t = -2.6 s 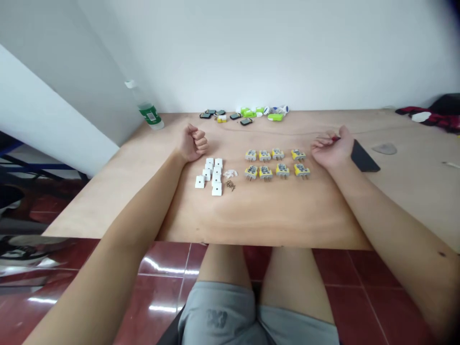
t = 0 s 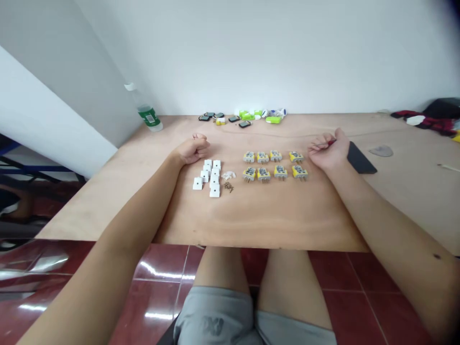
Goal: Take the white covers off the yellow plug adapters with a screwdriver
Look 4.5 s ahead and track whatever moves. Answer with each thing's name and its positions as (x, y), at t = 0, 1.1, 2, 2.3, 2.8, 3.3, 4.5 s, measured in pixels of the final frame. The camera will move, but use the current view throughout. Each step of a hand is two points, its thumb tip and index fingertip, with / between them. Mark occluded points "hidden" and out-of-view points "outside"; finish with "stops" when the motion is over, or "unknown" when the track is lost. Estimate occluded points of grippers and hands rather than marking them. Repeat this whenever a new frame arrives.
yellow plug adapter: (249, 173) (249, 173) (249, 173) (249, 173) (249, 173) (249, 180) (246, 207)
left hand: (211, 148)/(193, 143) (212, 147)/(193, 144) (212, 147)/(193, 144) (213, 144)/(192, 142) (244, 168)/(242, 168) (250, 189)/(252, 188) (217, 130)/(200, 149)
right hand: (336, 130)/(332, 141) (334, 129)/(331, 140) (333, 130)/(331, 142) (331, 129)/(331, 143) (360, 96)/(352, 129) (261, 179)/(259, 176) (252, 196)/(254, 190)

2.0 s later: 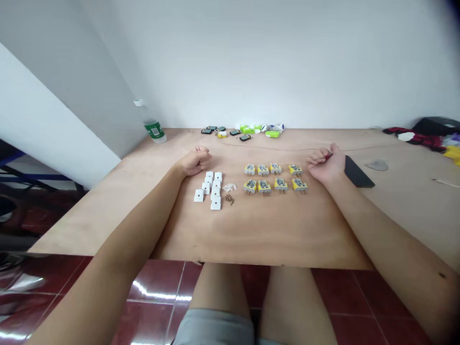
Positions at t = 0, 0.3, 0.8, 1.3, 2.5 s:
yellow plug adapter: (250, 186) (250, 186) (250, 186) (250, 192) (247, 220)
left hand: (214, 159)/(196, 156) (215, 157)/(195, 154) (246, 181)/(244, 180) (252, 202)/(254, 201) (220, 144)/(203, 162)
right hand: (330, 144)/(329, 156) (328, 143)/(329, 157) (353, 116)/(348, 145) (262, 192)/(260, 189) (254, 209)/(255, 202)

